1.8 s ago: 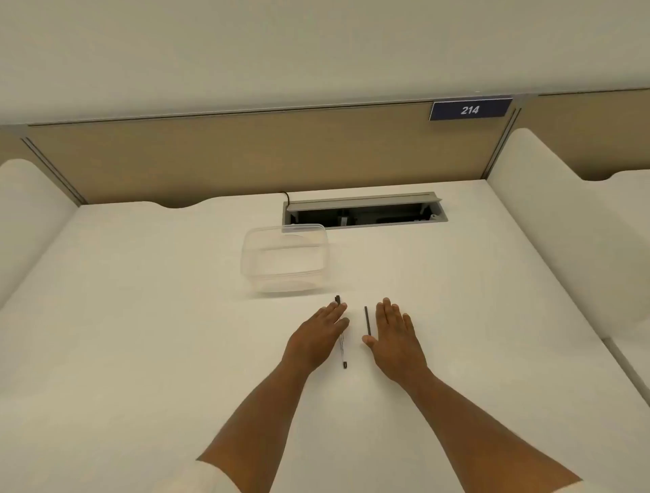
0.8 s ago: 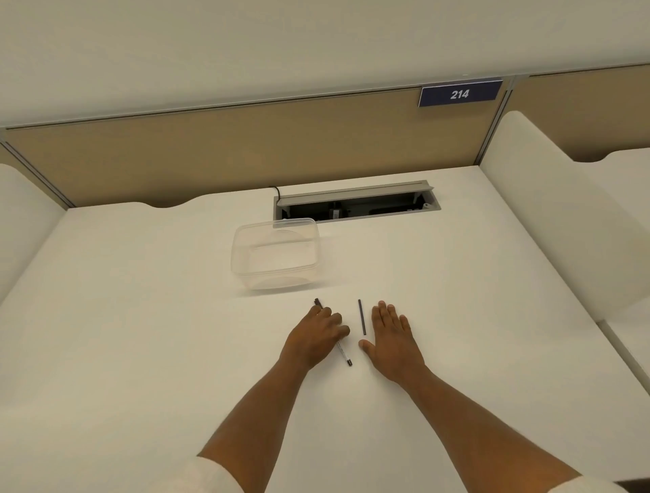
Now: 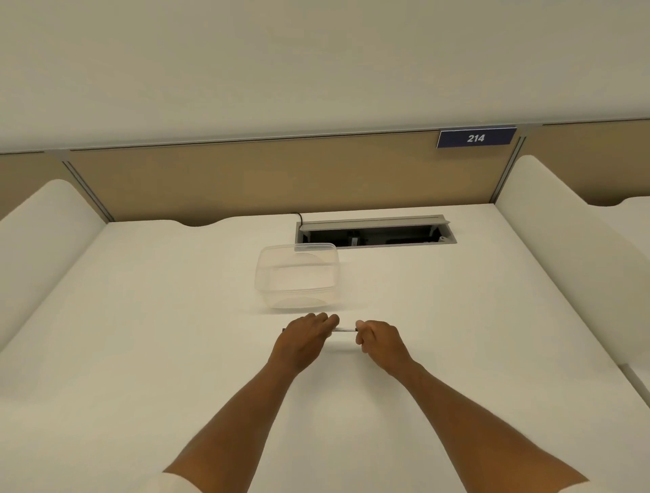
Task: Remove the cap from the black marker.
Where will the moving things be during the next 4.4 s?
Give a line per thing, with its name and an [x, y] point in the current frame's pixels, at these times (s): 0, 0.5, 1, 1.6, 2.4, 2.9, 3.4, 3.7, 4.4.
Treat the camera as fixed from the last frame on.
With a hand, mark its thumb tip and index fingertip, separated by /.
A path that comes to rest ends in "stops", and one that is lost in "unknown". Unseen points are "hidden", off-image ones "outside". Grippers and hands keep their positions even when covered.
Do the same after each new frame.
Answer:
white marker barrel with black cap: [337, 329] [332, 314] [328, 307] [325, 308] stops
left hand: [323, 328]/[327, 328] [317, 314]/[321, 313] [306, 309]/[318, 316] [314, 311]/[313, 312] [313, 309]/[313, 313] [313, 308]/[312, 311] [312, 307]/[310, 310] [313, 308]/[312, 312] [311, 312]/[310, 315]
right hand: [359, 322]/[360, 347] [349, 303]/[355, 322] [342, 295]/[351, 314] [340, 302]/[348, 320] [339, 304]/[343, 316] [342, 302]/[344, 316] [340, 306]/[340, 318] [341, 299]/[343, 318] [341, 310]/[342, 319]

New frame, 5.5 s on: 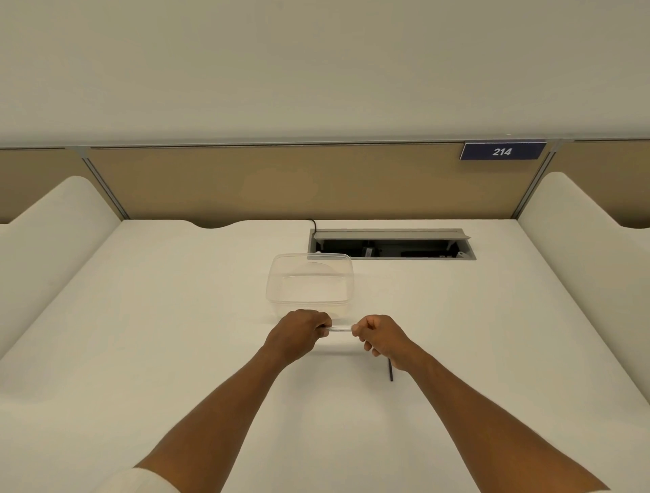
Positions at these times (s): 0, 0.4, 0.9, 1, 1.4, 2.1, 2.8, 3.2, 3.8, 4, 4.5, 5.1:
white marker barrel with black cap: [335, 328] [336, 328] [335, 328] [335, 330] [335, 329] [334, 331] [334, 329] [336, 334] [335, 329] [335, 330] [340, 333] [320, 339]
left hand: [324, 329]/[324, 332] [323, 329]/[323, 332] [323, 329]/[324, 332] [323, 329]/[324, 333] [323, 329]/[323, 333] [323, 331]/[323, 334] [321, 326]/[324, 337] [323, 330]/[327, 344] [323, 325]/[325, 338] [324, 325]/[326, 342] [329, 329]/[331, 342] [309, 333]/[310, 348]

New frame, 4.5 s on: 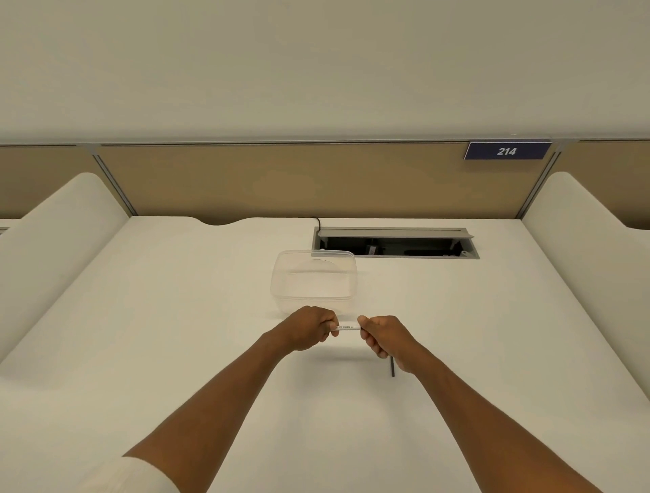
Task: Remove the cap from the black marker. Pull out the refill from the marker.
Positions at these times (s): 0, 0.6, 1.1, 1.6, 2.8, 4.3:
white marker barrel with black cap: [342, 327] [323, 333] [322, 334] [319, 342] [316, 371] [347, 346]
short black marker end plug: hidden [357, 322] [363, 338] [358, 351] hidden hidden
left hand: [332, 324]/[334, 337] [312, 327]/[313, 342] [310, 339]/[313, 347] [308, 349]/[308, 355] [330, 343]/[323, 354] [309, 365]/[297, 336]
right hand: [358, 316]/[363, 337] [363, 320]/[368, 335] [376, 350]/[371, 351] [364, 356]/[368, 359] [338, 354]/[325, 338] [339, 357]/[338, 361]

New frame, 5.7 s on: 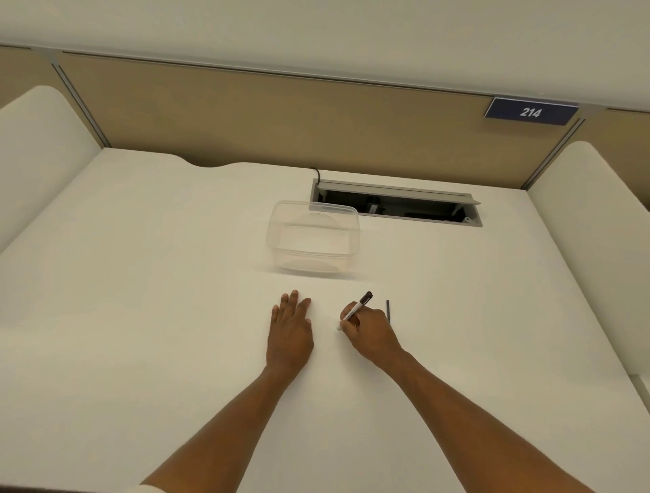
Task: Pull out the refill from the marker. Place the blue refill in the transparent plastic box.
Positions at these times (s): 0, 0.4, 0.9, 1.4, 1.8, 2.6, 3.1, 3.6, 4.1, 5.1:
white marker barrel with black cap: [354, 310] [351, 305] [353, 301] [357, 278] [354, 277] [339, 321] [338, 324] stops
blue refill: hidden hidden hidden [329, 319] [321, 313] [317, 310] [318, 311] [325, 299] [323, 250] [320, 239]
left hand: [306, 320]/[308, 298] [329, 335]/[330, 320] [335, 335]/[334, 334] [320, 335]/[320, 335] [315, 326]/[310, 332] [312, 324]/[306, 333] [312, 326]/[306, 334] [313, 305]/[309, 309] [306, 250]/[302, 254] [299, 238]/[301, 239]
right hand: [345, 322]/[344, 326] [344, 319]/[341, 324] [344, 319]/[342, 323] [349, 290]/[349, 297] [343, 297]/[354, 307] [329, 341]/[347, 346] [332, 338]/[347, 350] [336, 293]/[340, 292] [340, 253]/[336, 254] [341, 233]/[339, 236]

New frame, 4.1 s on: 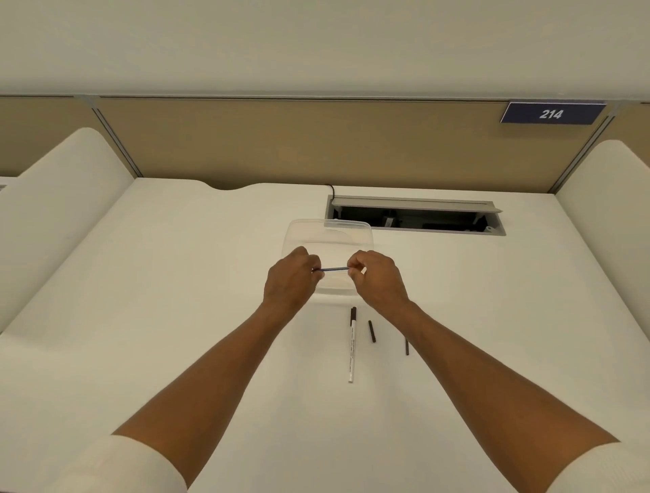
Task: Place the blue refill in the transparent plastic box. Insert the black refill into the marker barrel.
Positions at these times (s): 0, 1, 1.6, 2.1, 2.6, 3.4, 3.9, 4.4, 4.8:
white marker barrel with black cap: [352, 345] [352, 345] [352, 345] [352, 345] [352, 345] [352, 345] [352, 343] [320, 344] [312, 344]
blue refill: [334, 268] [334, 255] [334, 261] stops
left hand: [318, 268]/[314, 272] [313, 255]/[316, 256] [312, 259]/[315, 258] [310, 254]/[314, 253] [323, 237]/[328, 242] [334, 350]/[345, 333] [335, 353]/[348, 356] [315, 352]/[325, 355] [313, 342]/[323, 342]
right hand: [352, 270]/[348, 271] [354, 249]/[353, 252] [354, 252]/[351, 256] [348, 251]/[346, 252] [344, 244]/[343, 236] [383, 357]/[380, 345] [389, 371]/[385, 371] [400, 371]/[395, 376] [421, 350]/[422, 357]

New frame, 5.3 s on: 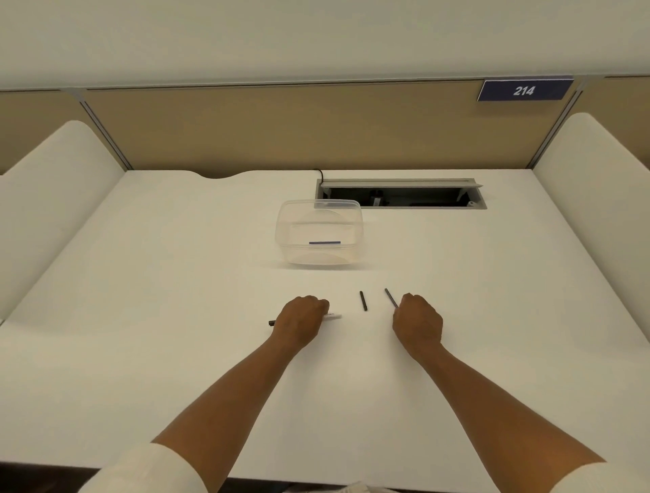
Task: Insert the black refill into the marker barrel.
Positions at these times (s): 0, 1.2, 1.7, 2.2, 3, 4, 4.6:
white marker barrel with black cap: [308, 319] [329, 302] [330, 297] [338, 291] [329, 292] stops
short black marker end plug: [364, 301] [364, 301] [364, 301] [364, 301] [363, 299] [351, 286] [352, 289]
black refill: [391, 299] [356, 302] [358, 291] [360, 283] hidden hidden hidden
left hand: [310, 311]/[316, 313] [317, 298]/[324, 301] [322, 297]/[323, 297] [331, 291]/[330, 290] [320, 293]/[320, 292] stops
right hand: [407, 308]/[407, 311] [372, 306]/[367, 308] [371, 294]/[369, 287] [367, 286]/[368, 284] [358, 309]/[369, 303] [365, 291]/[358, 290] [363, 290]/[357, 290]

